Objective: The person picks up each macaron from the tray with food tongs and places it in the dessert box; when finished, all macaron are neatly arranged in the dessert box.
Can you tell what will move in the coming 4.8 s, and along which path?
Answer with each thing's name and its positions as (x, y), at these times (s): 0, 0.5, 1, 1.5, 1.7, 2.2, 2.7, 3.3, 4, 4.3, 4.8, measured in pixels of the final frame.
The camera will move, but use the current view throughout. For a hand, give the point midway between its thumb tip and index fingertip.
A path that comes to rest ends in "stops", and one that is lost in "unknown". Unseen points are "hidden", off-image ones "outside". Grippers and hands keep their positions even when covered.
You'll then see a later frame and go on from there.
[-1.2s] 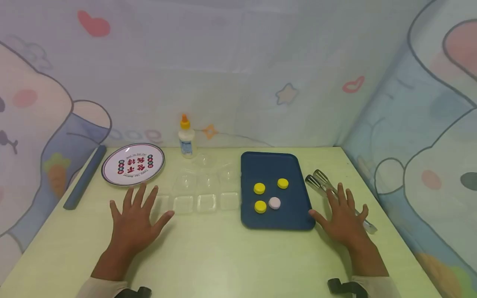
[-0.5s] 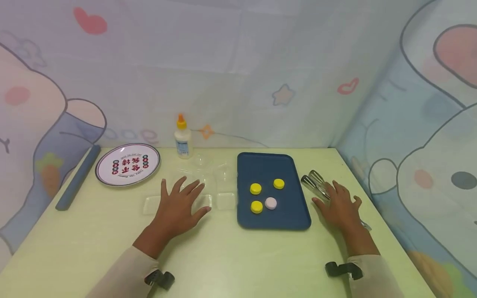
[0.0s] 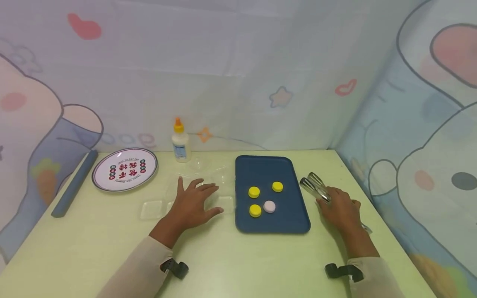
metal food tongs: (330, 199) (330, 200) (324, 194) (311, 197) (309, 196) (306, 198) (305, 199) (294, 199) (264, 204) (258, 203) (257, 205)
yellow macaron: (277, 187) (277, 187) (277, 187) (277, 187) (277, 187) (277, 187) (278, 186) (264, 184) (233, 194) (225, 197) (225, 200)
right hand: (316, 190) (319, 194) (314, 187) (301, 191) (299, 192) (297, 194) (296, 194) (286, 195) (257, 200) (250, 200) (249, 202)

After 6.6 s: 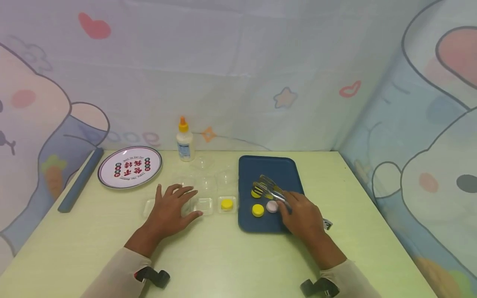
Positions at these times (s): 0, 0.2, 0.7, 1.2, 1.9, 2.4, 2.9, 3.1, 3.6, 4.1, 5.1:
metal food tongs: (286, 202) (286, 202) (285, 204) (284, 202) (269, 198) (245, 201) (234, 206) (234, 207) (234, 207) (233, 208) (249, 207)
yellow macaron: (256, 192) (256, 192) (257, 191) (257, 187) (241, 182) (216, 189) (203, 197) (203, 198) (203, 199) (200, 204) (200, 204)
left hand: (200, 198) (200, 198) (201, 199) (201, 200) (201, 199) (202, 199) (201, 199) (201, 199) (201, 199) (201, 200) (186, 201)
right hand: (276, 195) (276, 196) (275, 197) (275, 196) (261, 194) (239, 198) (228, 201) (227, 203) (227, 203) (227, 204) (240, 202)

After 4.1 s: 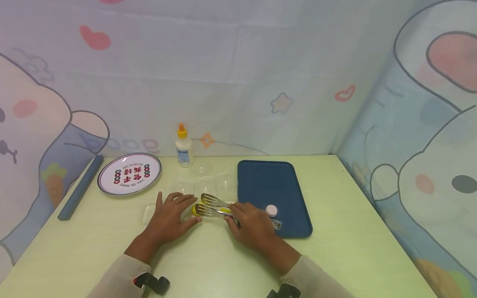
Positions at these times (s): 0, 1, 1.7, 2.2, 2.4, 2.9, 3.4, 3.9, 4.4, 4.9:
metal food tongs: (233, 213) (248, 212) (281, 211) (287, 214) (286, 215) (285, 216) (284, 213) (282, 210) (272, 207) (246, 205)
yellow macaron: (257, 215) (257, 215) (257, 215) (257, 215) (257, 215) (256, 213) (256, 208) (254, 203) (243, 199) (216, 199)
left hand: (200, 205) (185, 206) (178, 207) stops
right hand: (226, 209) (239, 207) (272, 205) (277, 209) (276, 210) (275, 212) (273, 208) (272, 206) (262, 202) (237, 202)

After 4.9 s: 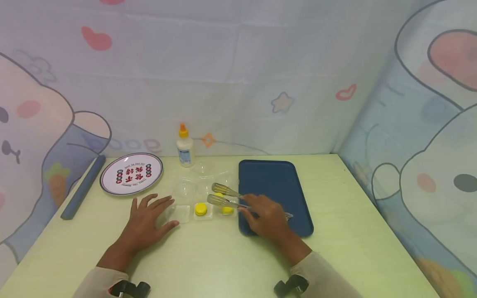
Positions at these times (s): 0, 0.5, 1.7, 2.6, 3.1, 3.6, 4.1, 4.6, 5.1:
metal food tongs: (247, 204) (228, 206) (210, 211) (207, 212) (210, 212) (236, 208) (265, 208) (285, 209) (299, 208)
yellow macaron: (218, 198) (200, 201) (183, 207) (182, 212) stops
right hand: (238, 201) (223, 203) (204, 207) (200, 209) (204, 208) (228, 203) (255, 203) (275, 204) (286, 201)

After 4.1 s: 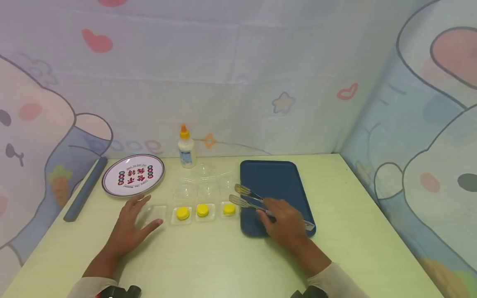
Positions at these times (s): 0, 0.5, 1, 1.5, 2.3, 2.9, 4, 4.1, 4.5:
metal food tongs: (267, 209) (287, 210) (301, 209) (303, 209) (307, 214) (306, 215) (295, 210) (293, 208) (277, 205)
pink macaron: (274, 211) (274, 211) (274, 211) (274, 211) (274, 211) (275, 208) (264, 200) (261, 198) (247, 196)
right hand: (257, 204) (277, 204) (288, 201) (292, 203) (295, 209) (294, 210) (285, 205) (282, 204) (268, 201)

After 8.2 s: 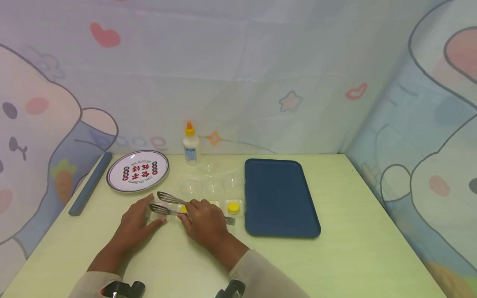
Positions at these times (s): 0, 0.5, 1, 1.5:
metal food tongs: (189, 210) (188, 211) (190, 210) (219, 207)
right hand: (185, 208) (185, 206) (187, 207) (214, 202)

